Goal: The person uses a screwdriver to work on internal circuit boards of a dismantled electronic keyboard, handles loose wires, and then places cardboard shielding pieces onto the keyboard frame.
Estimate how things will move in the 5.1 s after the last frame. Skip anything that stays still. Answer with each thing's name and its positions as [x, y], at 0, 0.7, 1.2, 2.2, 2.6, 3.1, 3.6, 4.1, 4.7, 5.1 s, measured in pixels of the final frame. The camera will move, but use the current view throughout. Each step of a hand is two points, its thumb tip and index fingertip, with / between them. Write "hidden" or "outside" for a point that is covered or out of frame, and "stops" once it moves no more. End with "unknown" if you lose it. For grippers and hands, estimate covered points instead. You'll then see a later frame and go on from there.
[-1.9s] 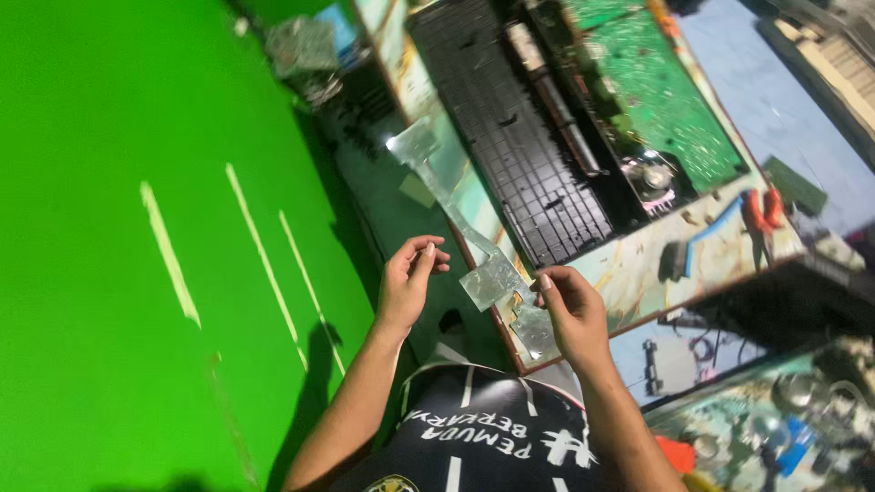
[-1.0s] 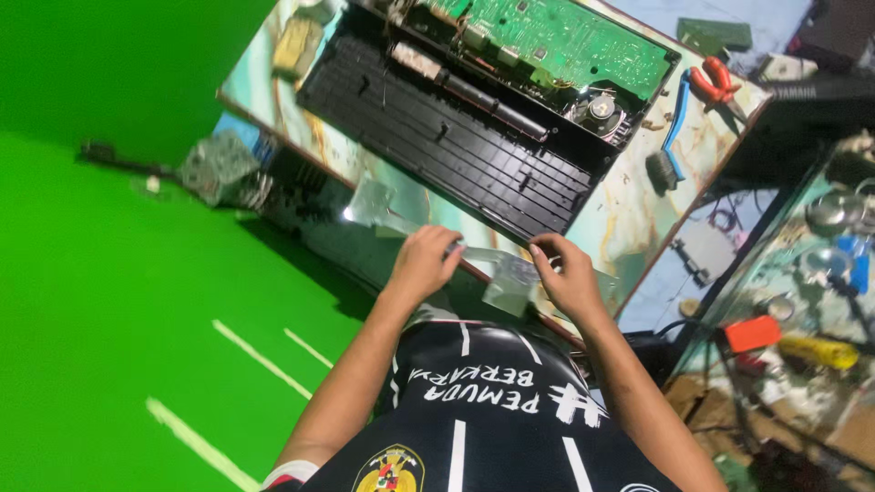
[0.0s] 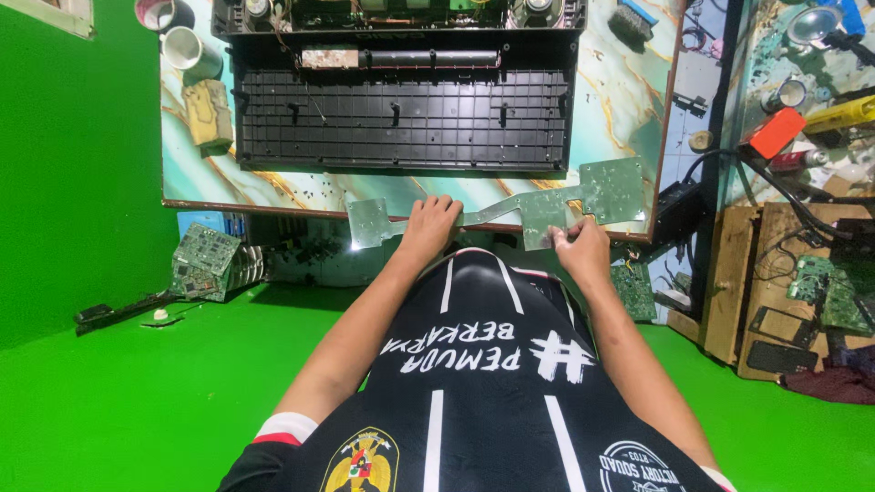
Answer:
foil-backed cardboard shielding piece: [495, 210] [493, 206] [514, 204] [527, 164] [515, 158] [475, 137] [419, 120] [401, 91] [408, 82] [404, 83]
left hand: [459, 232]/[456, 210] [468, 229]/[468, 209] [478, 231]/[490, 200] [463, 193]/[455, 178] [403, 183]/[401, 185] [349, 158]/[347, 157] [285, 126]/[285, 126] [247, 106]/[239, 105] [258, 100]/[253, 101] [255, 96]/[248, 99]
right hand: [553, 230]/[575, 233] [560, 216]/[557, 199] [578, 203]/[571, 200] [604, 166]/[604, 170] [596, 167]/[584, 158] [548, 145]/[543, 140] [487, 138]/[486, 133] [467, 119]/[470, 107] [475, 105]/[481, 101] [471, 106]/[477, 107]

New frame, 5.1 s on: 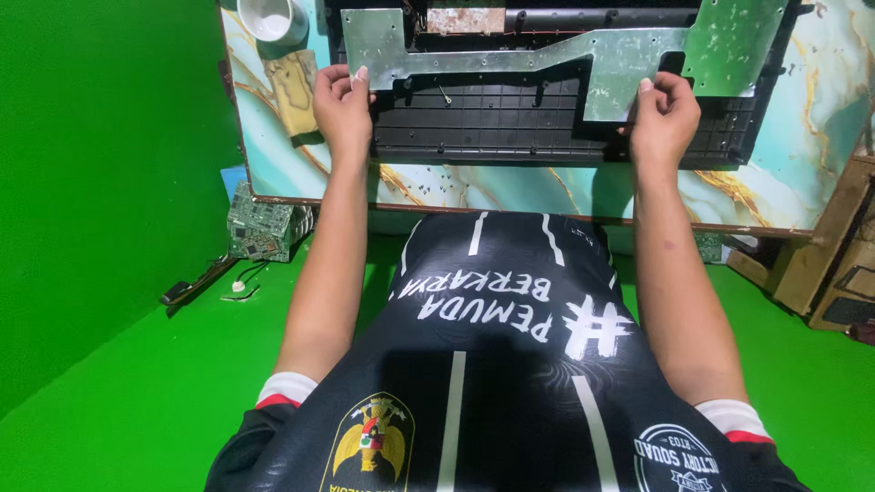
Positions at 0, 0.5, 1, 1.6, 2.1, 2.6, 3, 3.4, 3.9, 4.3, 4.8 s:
foil-backed cardboard shielding piece: [563, 51] [565, 96] [558, 95] [545, 98] [546, 99] [554, 104] [554, 105] [546, 114] stops
left hand: [362, 69]/[350, 71] [379, 116]/[361, 96] [373, 125]/[358, 110] [377, 123]/[354, 88] [399, 132]/[365, 89] [407, 141]/[381, 95] [402, 142]/[379, 94] [396, 152]/[374, 101] [397, 153]/[375, 111] [399, 150]/[382, 110] [400, 146]/[372, 97]
right hand: [646, 81]/[649, 79] [645, 125]/[651, 127] [632, 122]/[639, 126] [619, 120]/[627, 122] [623, 128]/[629, 127] [636, 127]/[639, 128] [630, 128]/[633, 131] [625, 135]/[630, 137] [629, 144]/[635, 145] stops

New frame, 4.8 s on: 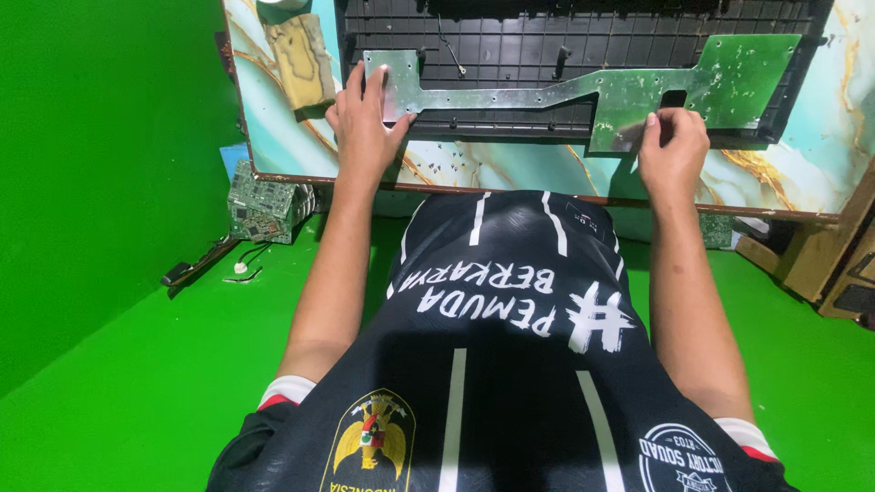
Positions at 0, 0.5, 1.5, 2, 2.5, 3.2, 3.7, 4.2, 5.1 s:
foil-backed cardboard shielding piece: [571, 89] [568, 88] [568, 90] [590, 96] [554, 91] [586, 93] [588, 94] [573, 96] [592, 92]
left hand: [410, 121]/[381, 66] [408, 119]/[362, 62] [565, 115]/[563, 76] [627, 90]/[605, 77] [618, 112]/[604, 107] [550, 98]/[507, 62] [498, 98]/[460, 81] [477, 99]/[451, 89] [493, 97]/[479, 81]
right hand: [656, 119]/[659, 119] [653, 120]/[657, 112] [739, 91]/[770, 51] [761, 75]/[749, 77] [770, 106]/[774, 93] [769, 104]/[773, 80] [767, 101]/[776, 78] [750, 104]/[760, 92] [777, 101]/[796, 83]

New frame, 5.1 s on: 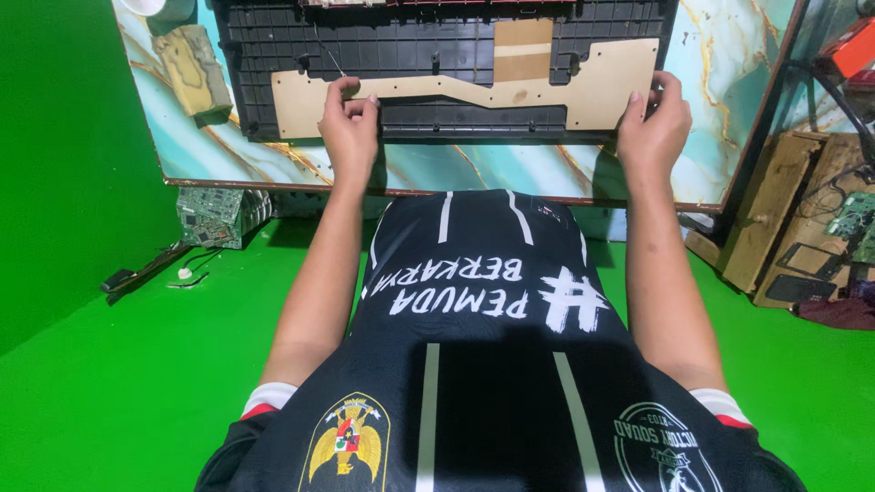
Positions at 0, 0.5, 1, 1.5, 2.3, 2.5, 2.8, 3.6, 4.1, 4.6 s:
left hand: [372, 98]/[358, 83] [384, 99]/[372, 77] [523, 117]/[527, 88] [545, 115]/[555, 82] [537, 121]/[554, 85] [538, 119]/[555, 83] [535, 119]/[554, 84] [576, 112]/[565, 69] [577, 110]/[579, 70] [578, 112]/[578, 68]
right hand: [636, 97]/[650, 79] [621, 100]/[639, 79] [608, 104]/[639, 78] [607, 111]/[637, 80] [610, 115]/[639, 81] [608, 120]/[641, 90] [611, 110]/[644, 66] [619, 123]/[638, 91] [619, 112]/[634, 88] [616, 112]/[637, 85]

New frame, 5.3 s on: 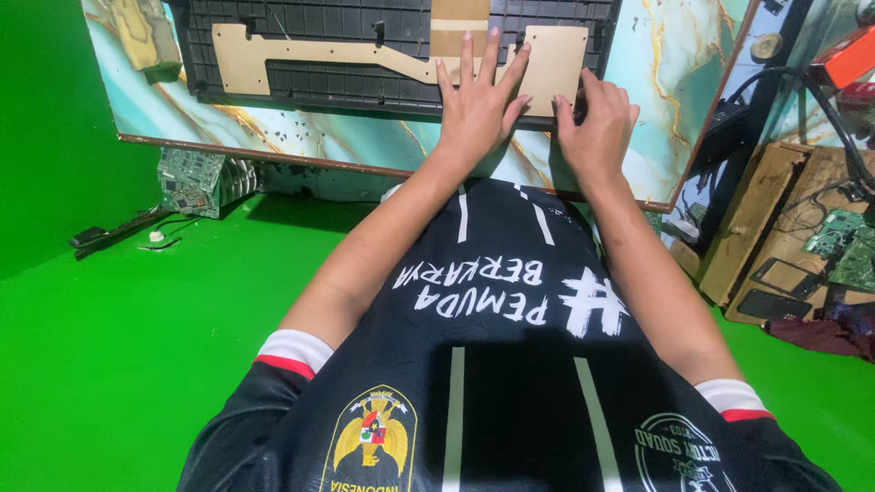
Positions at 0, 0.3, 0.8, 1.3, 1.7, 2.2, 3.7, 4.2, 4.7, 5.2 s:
foil-backed cardboard shielding piece: [402, 63] [387, 59] [369, 56] [374, 60] [369, 57] [357, 52] [368, 56] stops
left hand: [528, 100]/[529, 44] [484, 111]/[474, 56] [251, 78]/[241, 56] [263, 65]/[256, 46] [260, 61]/[254, 48] [256, 60]/[251, 45] [256, 62]/[270, 30] [262, 55]/[255, 27] [262, 56]/[263, 36] [262, 54]/[260, 33]
right hand: [558, 102]/[583, 72] [550, 111]/[565, 85] [360, 98]/[354, 74] [305, 62]/[294, 39] [289, 58]/[281, 26] [292, 34]/[300, 32] [308, 47]/[307, 41] [294, 38]/[306, 41] [303, 32]/[312, 33] [298, 42]/[299, 36]

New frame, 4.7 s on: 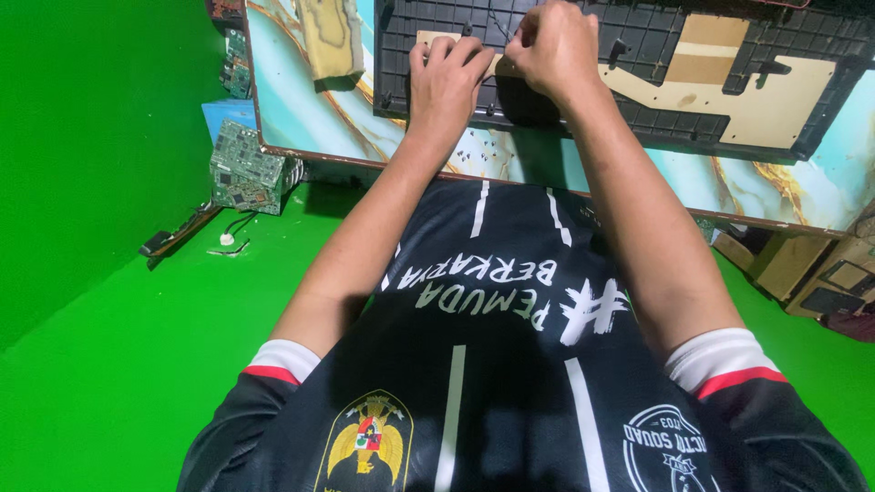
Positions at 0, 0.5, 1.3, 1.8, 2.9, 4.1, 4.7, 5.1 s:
left hand: [481, 72]/[492, 50] [482, 70]/[492, 48] [482, 69]/[495, 46] [481, 67]/[497, 30] [462, 77]/[452, 59] [460, 76]/[452, 53] stops
right hand: [517, 43]/[525, 43] [525, 57]/[526, 51] [513, 71]/[509, 45] [513, 77]/[507, 55] [512, 93]/[474, 59] [512, 74]/[504, 53] [523, 78]/[521, 42] [528, 84]/[523, 47]

